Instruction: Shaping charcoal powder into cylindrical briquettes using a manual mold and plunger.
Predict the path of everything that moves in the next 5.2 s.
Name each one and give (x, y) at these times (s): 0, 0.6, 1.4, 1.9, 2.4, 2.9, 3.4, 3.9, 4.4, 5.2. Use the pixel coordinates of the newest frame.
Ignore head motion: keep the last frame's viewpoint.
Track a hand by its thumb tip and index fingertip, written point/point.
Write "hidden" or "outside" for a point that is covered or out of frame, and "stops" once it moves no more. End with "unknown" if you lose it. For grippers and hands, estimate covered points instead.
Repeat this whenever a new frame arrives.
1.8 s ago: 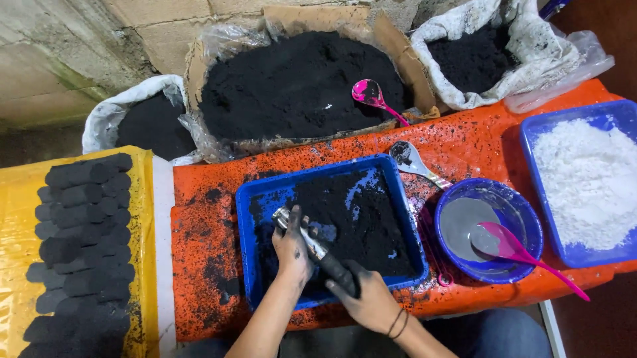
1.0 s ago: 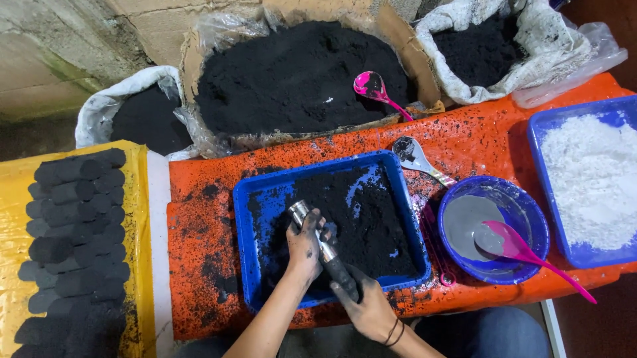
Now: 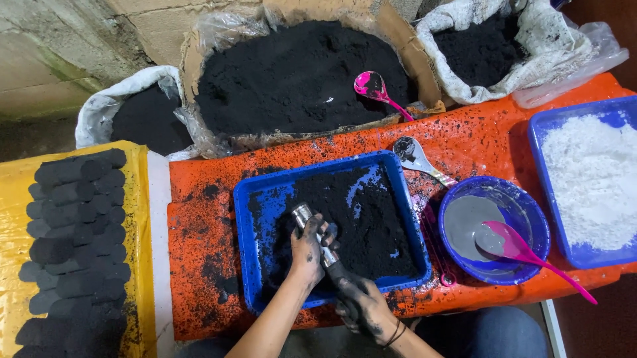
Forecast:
metal tube mold: (314, 234) (325, 245) (287, 225) (279, 220) (285, 228) (310, 235) (316, 236) (314, 230) (317, 246) (266, 213)
black plunger rod: (343, 283) (347, 291) (334, 271) (334, 271) (337, 278) (372, 267) (360, 234) (369, 228) (376, 242) (405, 201)
left hand: (322, 218)/(319, 219) (333, 227)/(331, 231) (268, 201)/(262, 202) (256, 201)/(256, 205) (264, 203)/(268, 215) (300, 215)/(280, 208) (323, 251)/(325, 227) (320, 240)/(323, 223) (321, 259)/(322, 257) (286, 200)/(278, 214)
right hand: (340, 279)/(338, 292) (338, 275)/(341, 297) (334, 296)/(350, 301) (344, 304)/(353, 303) (347, 312)/(359, 312) (381, 296)/(385, 280) (354, 237)/(364, 229) (371, 225)/(376, 225) (388, 246)/(390, 237) (422, 215)/(414, 194)

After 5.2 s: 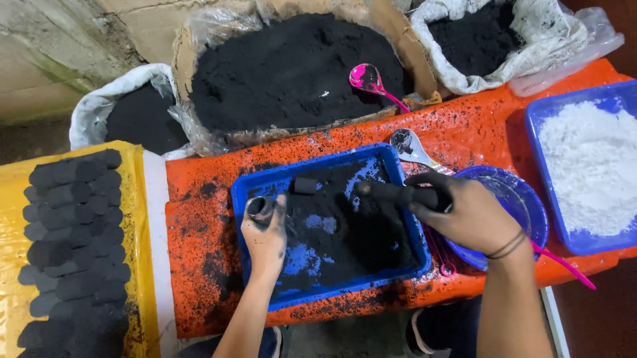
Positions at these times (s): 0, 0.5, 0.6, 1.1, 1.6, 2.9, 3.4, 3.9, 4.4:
metal tube mold: (261, 212) (276, 207) (276, 223) (300, 235) (296, 237) (283, 258) stops
black plunger rod: (400, 194) (381, 197) (381, 198) (386, 204) stops
cylindrical charcoal briquette: (306, 186) (306, 186) (306, 186) (304, 188) (294, 192) (284, 206) (279, 212) stops
left hand: (281, 197)/(273, 212) (297, 205)/(278, 205) (292, 219)/(265, 218) (310, 241)/(289, 229) (304, 249)/(284, 230) (262, 231)/(264, 229) (278, 214)/(273, 200) (276, 211)/(277, 207) (271, 210)/(275, 207)
right hand: (417, 208)/(409, 187) (370, 223)/(391, 210) (379, 232)/(394, 207) (306, 202)/(310, 179) (304, 191)/(298, 193) (299, 193)/(299, 204) (301, 204)/(301, 198) (294, 209)/(296, 203) (298, 210)/(299, 201)

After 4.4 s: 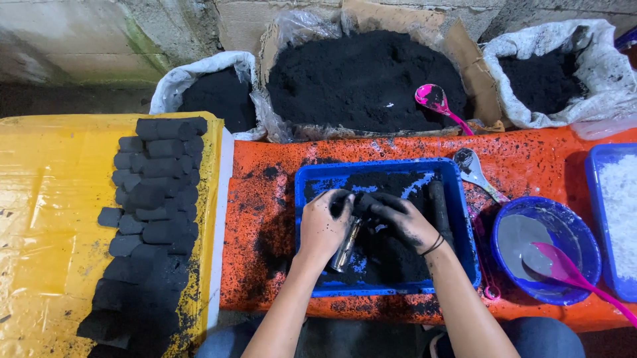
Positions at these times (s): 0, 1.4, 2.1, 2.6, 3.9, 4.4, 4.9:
metal tube mold: (345, 247) (345, 247) (345, 247) (345, 247) (327, 208) (331, 196) (328, 191)
cylindrical charcoal briquette: (359, 204) (149, 217) (151, 217) hidden hidden hidden hidden
left hand: (351, 196)/(352, 195) (321, 217)/(316, 211) (315, 218)/(313, 214) (323, 216)/(320, 209) (332, 215)/(313, 203) (341, 206)/(322, 193) (340, 202)/(321, 190)
right hand: (370, 203)/(366, 196) (156, 231)/(153, 202) (155, 237)/(159, 203) (314, 192)/(319, 173) (338, 234)/(332, 217) (357, 206)/(360, 180) (363, 209)/(387, 183)

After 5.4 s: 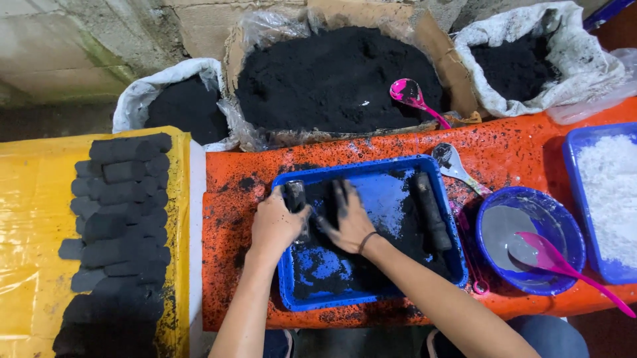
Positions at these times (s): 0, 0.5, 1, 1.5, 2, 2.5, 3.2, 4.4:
metal tube mold: (296, 204) (290, 197) (298, 200) (310, 197) (318, 197) (335, 207) (348, 207) (352, 216)
left hand: (310, 209)/(290, 196) (302, 198)/(282, 183) (309, 204)/(292, 190) (321, 207)/(304, 188) (324, 210)/(313, 188) (344, 222)/(334, 195) (347, 217)/(350, 194) (347, 227)/(353, 202)
right hand: (318, 218)/(334, 182) (293, 231)/(294, 200) (348, 273)/(345, 267) (336, 272)/(320, 255) (343, 281)/(334, 262) (361, 269)/(357, 241) (347, 291)/(339, 284) (390, 188)/(399, 218)

